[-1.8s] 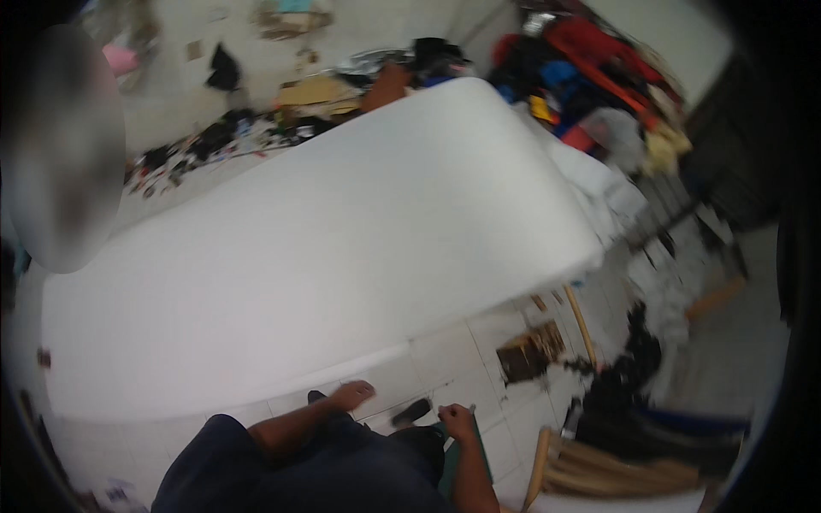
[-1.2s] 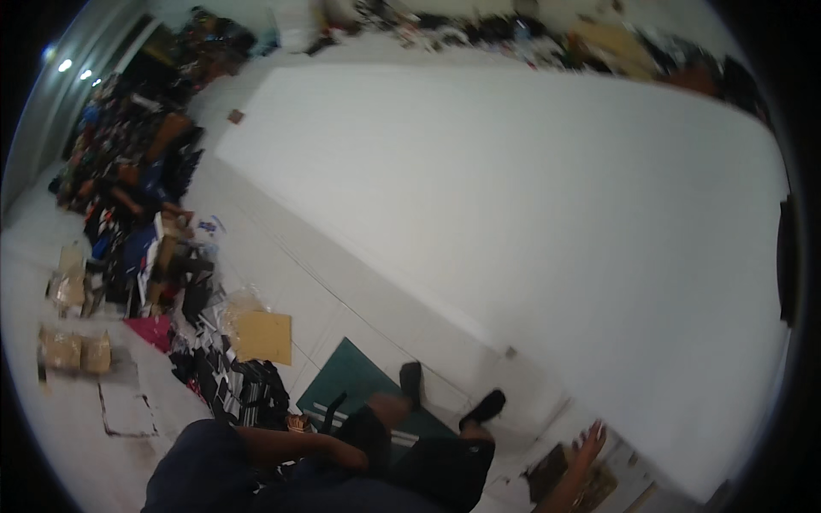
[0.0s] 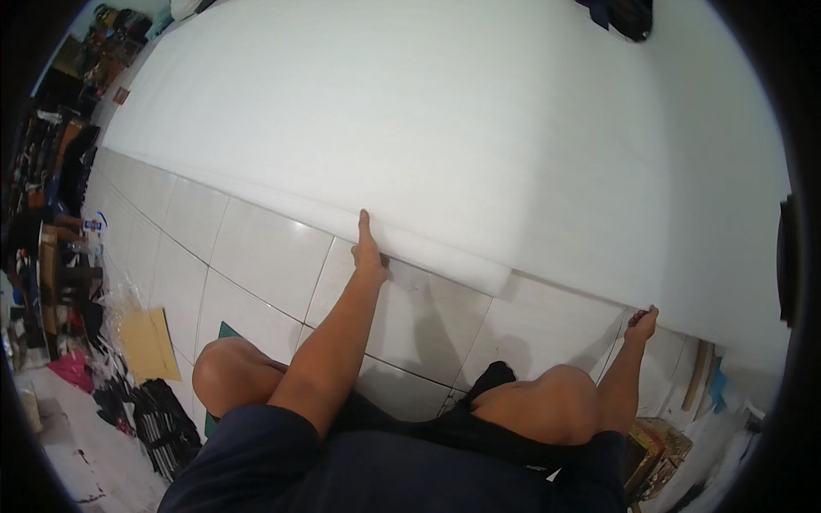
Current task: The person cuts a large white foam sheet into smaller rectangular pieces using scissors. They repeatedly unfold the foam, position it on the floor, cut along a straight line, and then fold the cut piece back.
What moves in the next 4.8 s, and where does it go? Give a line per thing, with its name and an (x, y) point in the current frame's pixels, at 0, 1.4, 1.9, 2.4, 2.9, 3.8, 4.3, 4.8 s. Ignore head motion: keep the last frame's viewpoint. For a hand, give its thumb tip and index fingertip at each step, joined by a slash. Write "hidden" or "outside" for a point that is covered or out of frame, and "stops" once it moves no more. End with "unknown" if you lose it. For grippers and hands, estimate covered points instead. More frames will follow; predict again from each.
white foam sheet: (346, 109) (326, 109) (365, 109) (367, 130) (365, 104) (344, 89) (388, 43) (388, 43)
left hand: (365, 213)/(374, 234) (376, 227)/(377, 241) (363, 218)/(380, 227) (364, 216)/(377, 221) (370, 217)/(373, 238) (374, 181)/(333, 179) (503, 144)/(488, 111) (503, 155)/(489, 120)
right hand: (652, 305)/(641, 306) (510, 260)/(521, 252) (588, 276)/(579, 285) (554, 307)/(547, 319) (554, 309)/(548, 319) (462, 266)/(473, 229) (489, 229)/(498, 206) (497, 62)/(515, 54)

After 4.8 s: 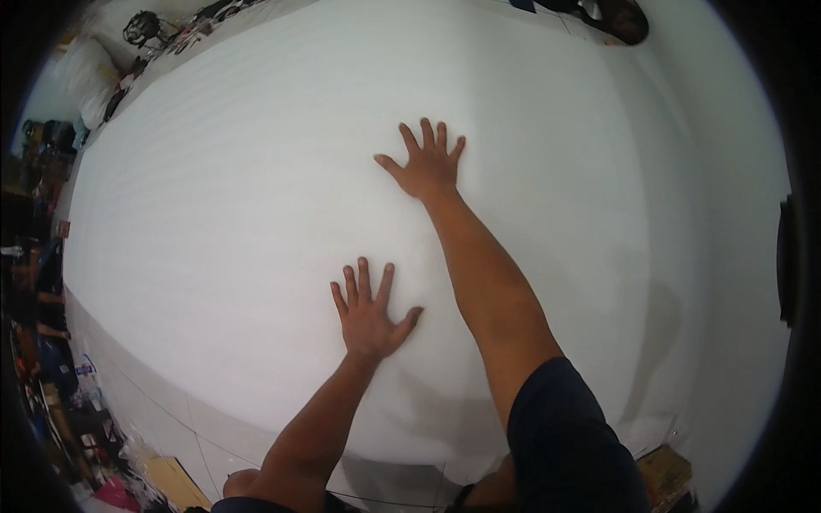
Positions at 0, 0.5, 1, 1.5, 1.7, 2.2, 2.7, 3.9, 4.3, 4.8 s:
left hand: (415, 310)/(387, 266) (423, 321)/(399, 281) (395, 137)/(365, 117) (396, 154)/(367, 132) (400, 151)/(369, 128) (408, 134)/(378, 111) (348, 146)/(326, 127) (313, 477)/(311, 456) (336, 462)/(344, 451) (353, 474)/(355, 455)
right hand: (381, 159)/(406, 126) (394, 101)/(413, 71) (397, 98)/(415, 74) (405, 34)/(421, 21) (411, 31)/(424, 19) (434, 278)/(444, 241) (425, 311)/(436, 263) (546, 476)/(554, 462) outside outside

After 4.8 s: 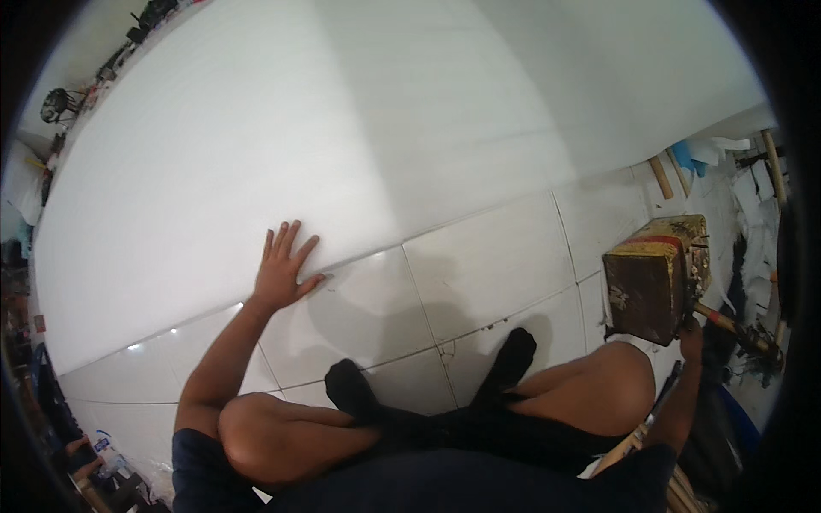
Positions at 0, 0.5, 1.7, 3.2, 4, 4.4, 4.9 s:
large black scissors: hidden hidden (413, 281) (398, 231) (373, 177) (360, 145) (358, 125)
left hand: (317, 280)/(310, 241) (338, 277)/(331, 231) (375, 254)/(366, 222) (367, 255)/(367, 245) (366, 257)/(366, 249) (367, 265)/(366, 254) (313, 124)/(288, 110)
right hand: (677, 324)/(677, 316) (662, 343)/(667, 321) (406, 311)/(417, 316) (392, 255)/(407, 272) (364, 193)/(386, 216) (350, 153)/(372, 180) (348, 132)/(366, 161)

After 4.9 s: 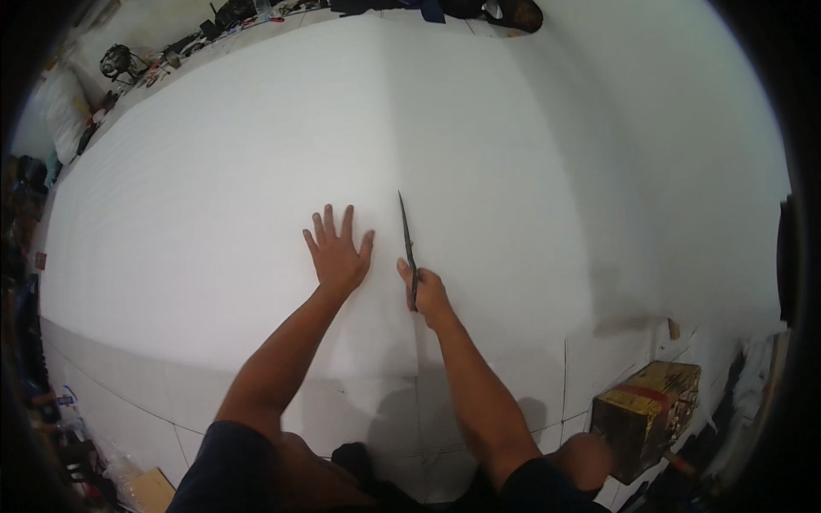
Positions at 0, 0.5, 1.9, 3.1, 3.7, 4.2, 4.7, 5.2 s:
large black scissors: (409, 254) (407, 247) (388, 111) (384, 21) (405, 47) (568, 339) (666, 431) hidden
left hand: (367, 241)/(346, 218) (377, 250)/(359, 223) (361, 109)/(344, 95) (369, 121)/(351, 109) (365, 117)/(349, 99) (328, 107)/(320, 96) (192, 301)/(182, 283) (279, 411)/(255, 377)
right hand: (398, 260)/(408, 290) (395, 261)/(407, 284) (381, 115)/(391, 136) (378, 18)/(383, 32) (394, 60)/(404, 69) (566, 379)/(575, 369) (650, 463)/(662, 456) (558, 369)/(572, 343)

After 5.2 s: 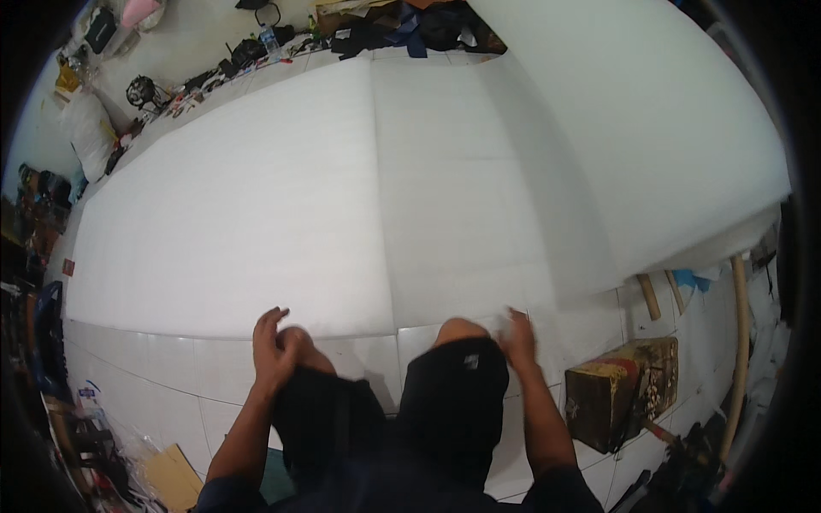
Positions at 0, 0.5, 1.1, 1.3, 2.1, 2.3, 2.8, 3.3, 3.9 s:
white foam roll with loose end: (654, 135) (582, 85) hidden hidden outside (79, 57) hidden hidden (15, 229)
left hand: (297, 333)/(285, 312) (300, 427)/(298, 407) (404, 121)/(368, 140) outside (52, 380)/(59, 387) (35, 365)/(42, 368) (108, 473)/(119, 482) (40, 381)/(43, 384) (46, 374)/(49, 378)
right hand: (508, 334)/(518, 312) (536, 225)/(539, 235) (543, 143)/(550, 128) (455, 123)/(450, 113) outside (125, 36)/(138, 36) (80, 135)/(87, 133) (62, 168)/(69, 168) (49, 208)/(55, 206)

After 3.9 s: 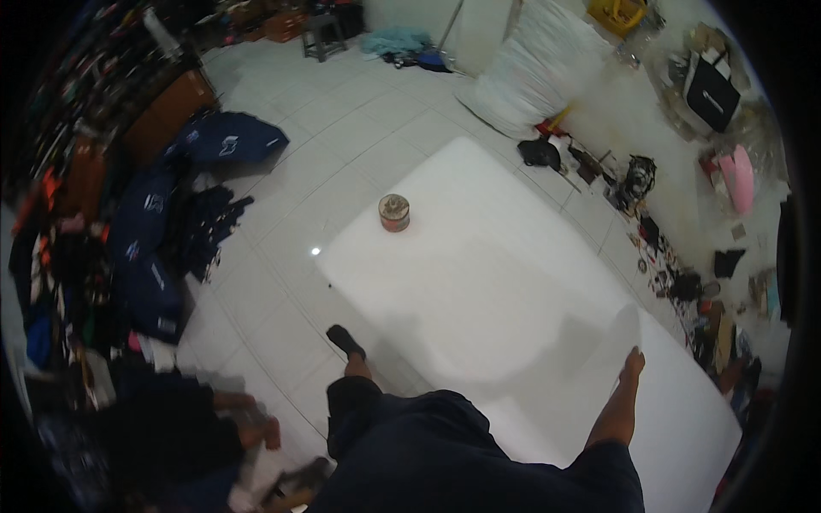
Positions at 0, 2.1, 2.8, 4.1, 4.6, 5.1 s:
white foam roll with loose end: (667, 430) (439, 170) (442, 199) (442, 189) (439, 212) (428, 208)
round red tin can: (394, 213) (394, 213) (394, 213) (394, 213) (396, 209) (370, 184)
left hand: (326, 464)/(327, 466) (407, 138)/(400, 146) (451, 174)/(459, 172) (433, 190)/(435, 190) (436, 190)/(436, 191) (430, 187)/(428, 186)
right hand: (637, 348)/(635, 349) (361, 216)/(371, 216) (348, 248)/(352, 249) (385, 213)/(381, 224) (396, 215)/(398, 223) (368, 186)/(367, 191)

